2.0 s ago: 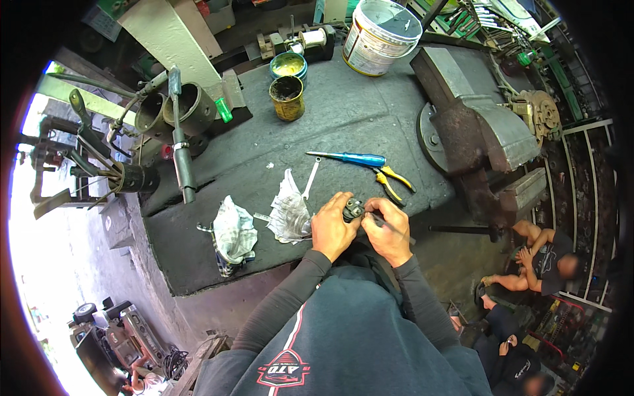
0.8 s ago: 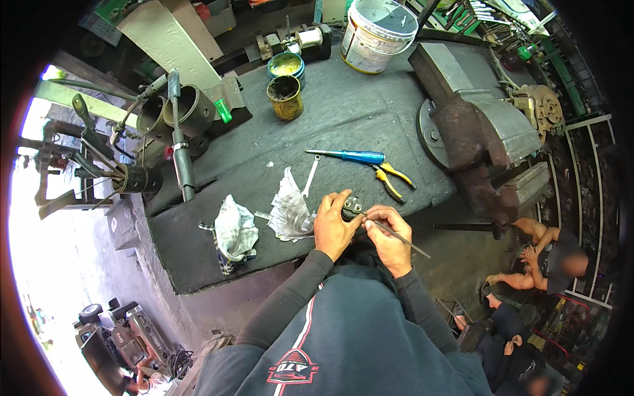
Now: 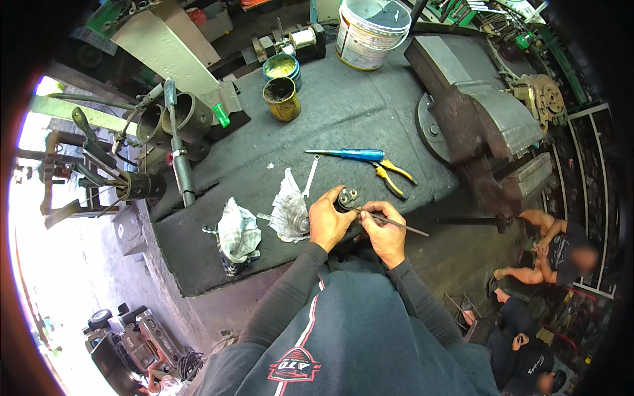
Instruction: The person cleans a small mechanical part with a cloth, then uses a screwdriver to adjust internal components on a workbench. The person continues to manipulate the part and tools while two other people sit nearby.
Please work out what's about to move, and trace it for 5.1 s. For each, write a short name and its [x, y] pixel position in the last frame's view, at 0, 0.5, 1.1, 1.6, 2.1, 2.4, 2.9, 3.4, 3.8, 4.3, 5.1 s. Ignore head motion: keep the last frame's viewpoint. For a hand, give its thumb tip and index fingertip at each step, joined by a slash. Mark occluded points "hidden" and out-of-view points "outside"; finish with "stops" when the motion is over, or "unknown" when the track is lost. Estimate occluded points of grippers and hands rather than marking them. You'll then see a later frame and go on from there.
thin metal file: [391, 222] [399, 208] [394, 193] [399, 183] [404, 183] [403, 185] [408, 185] [397, 186] [408, 181] [398, 178] [399, 172]
right hand: [362, 213]/[364, 210] [369, 197]/[370, 197] [373, 191]/[373, 192] [372, 186]/[372, 188] [376, 185]/[376, 188] [376, 184]/[377, 187] [379, 183]/[379, 186] [373, 185]/[373, 187] [378, 179]/[378, 184] [371, 177]/[373, 180] [373, 173]/[375, 176]

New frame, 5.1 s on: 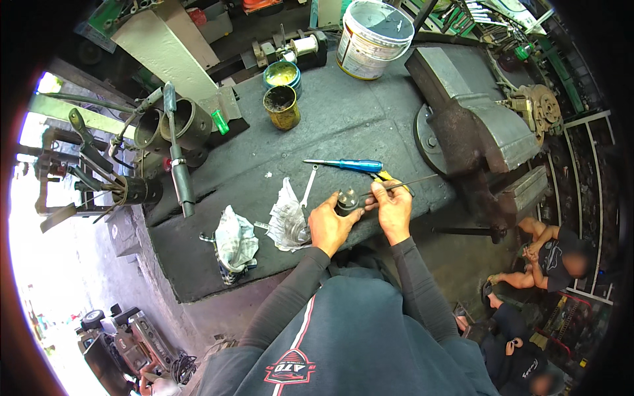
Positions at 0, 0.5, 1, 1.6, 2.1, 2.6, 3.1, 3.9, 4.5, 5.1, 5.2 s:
small cylindrical metal solenoid: [347, 202] [345, 204] [352, 202] [364, 198] [363, 189] [342, 206] [341, 211] stops
thin metal file: [398, 185] [399, 189] [396, 187] [413, 189] [399, 203] [384, 216] [369, 230] [361, 226] stops
left hand: [359, 213]/[334, 194] [360, 214]/[335, 195] [364, 211]/[343, 196] [371, 211]/[353, 188] [373, 203]/[354, 182] [354, 213]/[336, 192] [353, 222]/[338, 196] stops
right hand: [372, 185]/[374, 188] [372, 188]/[374, 192] [380, 185]/[380, 186] [391, 184]/[388, 175] [398, 204]/[405, 198] [399, 238]/[393, 227] [367, 236]/[366, 229] [363, 230]/[360, 222] stops

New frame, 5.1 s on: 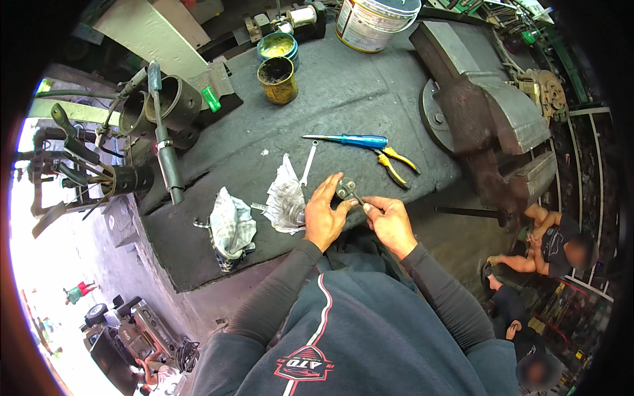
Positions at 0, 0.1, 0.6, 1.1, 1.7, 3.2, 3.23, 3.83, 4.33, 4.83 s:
thin metal file: [363, 203] [364, 202] [364, 201] [375, 201] [390, 202] [368, 206] [368, 204] [369, 203] [378, 176] [387, 147]
left hand: [355, 201]/[339, 173] [355, 201]/[339, 173] [353, 200]/[338, 173] [341, 211]/[350, 172] [348, 206]/[341, 175] [355, 205]/[344, 179] [355, 205]/[344, 178] [356, 204]/[344, 177] [352, 209]/[324, 168] [201, 251]/[194, 242]
right hand: [364, 206]/[359, 201] [365, 207]/[360, 200] [369, 209]/[363, 195] [380, 210]/[377, 200] [377, 199]/[375, 194] [366, 208]/[364, 201] [366, 206]/[364, 200] [366, 205]/[365, 197] [398, 158]/[397, 145] [280, 152]/[278, 137]

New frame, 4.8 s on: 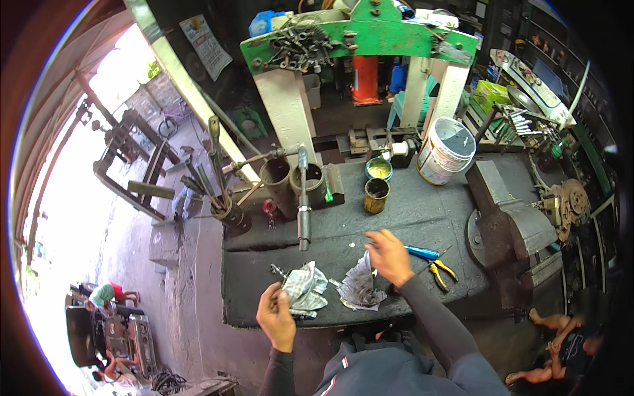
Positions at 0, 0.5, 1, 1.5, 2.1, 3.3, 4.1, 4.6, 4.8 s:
green lighter: [328, 193] [324, 184] [376, 224] [357, 278] [368, 271] [324, 147] [334, 158] [325, 145] [316, 143]
left hand: [284, 294]/[279, 286] [304, 383]/[307, 384] [261, 347]/[267, 351] [256, 171]/[243, 170] [242, 160]/[240, 163] [255, 158]/[250, 160] [254, 159]/[247, 159] [245, 158]/[242, 162] [244, 159]/[242, 163]
right hand: [368, 246]/[369, 235] [326, 202]/[326, 190] [383, 225]/[376, 216] [362, 279]/[364, 263] [367, 280]/[368, 263] [326, 153]/[329, 146] [333, 163]/[341, 155] [317, 150]/[340, 146] [312, 146]/[333, 142]

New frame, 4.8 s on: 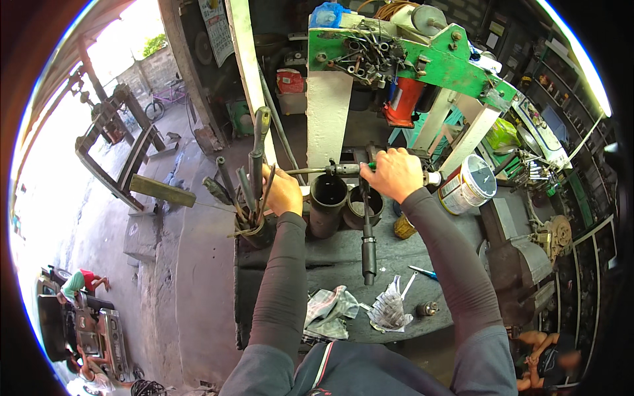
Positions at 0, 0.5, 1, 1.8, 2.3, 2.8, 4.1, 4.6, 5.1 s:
green lighter: [372, 165] [397, 210] [416, 251] [388, 261] stops
white checkered cloth: [330, 313] [330, 313] [330, 313] [330, 313] [330, 313] [330, 313] [376, 299] [371, 298] [381, 308]
left hand: [276, 167]/[272, 171] [278, 167]/[267, 164] [282, 169]/[271, 167] [274, 173]/[268, 170] [273, 170]/[266, 168] [304, 247]/[298, 238] [371, 310]/[356, 306] [372, 307]/[359, 305] [371, 318]/[360, 310]
right hand: [365, 167]/[385, 166] [371, 150]/[394, 156] [411, 250]/[408, 252] [372, 259]/[361, 258] [363, 251]/[352, 256] [392, 337]/[386, 335] unknown

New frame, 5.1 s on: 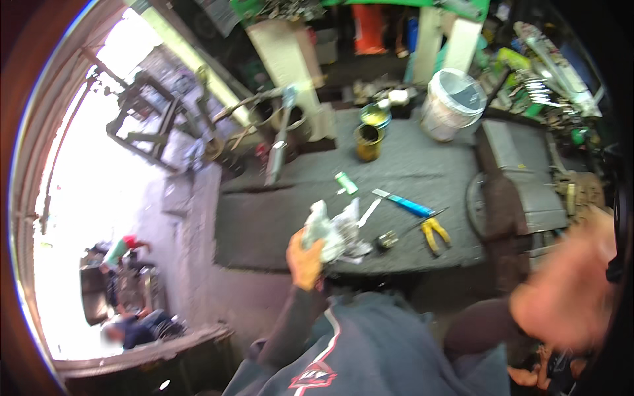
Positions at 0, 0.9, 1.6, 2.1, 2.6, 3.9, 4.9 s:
thin metal file: [432, 218] [432, 218] [412, 223] [475, 162] [376, 121] [377, 122] [410, 221]
white checkered cloth: [323, 230] [320, 222] [323, 212] stops
left hand: [317, 242]/[309, 234] [319, 221]/[316, 223] [341, 223]/[334, 221] [342, 225]/[334, 223] [343, 227]/[336, 226] [343, 227]/[336, 226] [340, 222]/[333, 221]

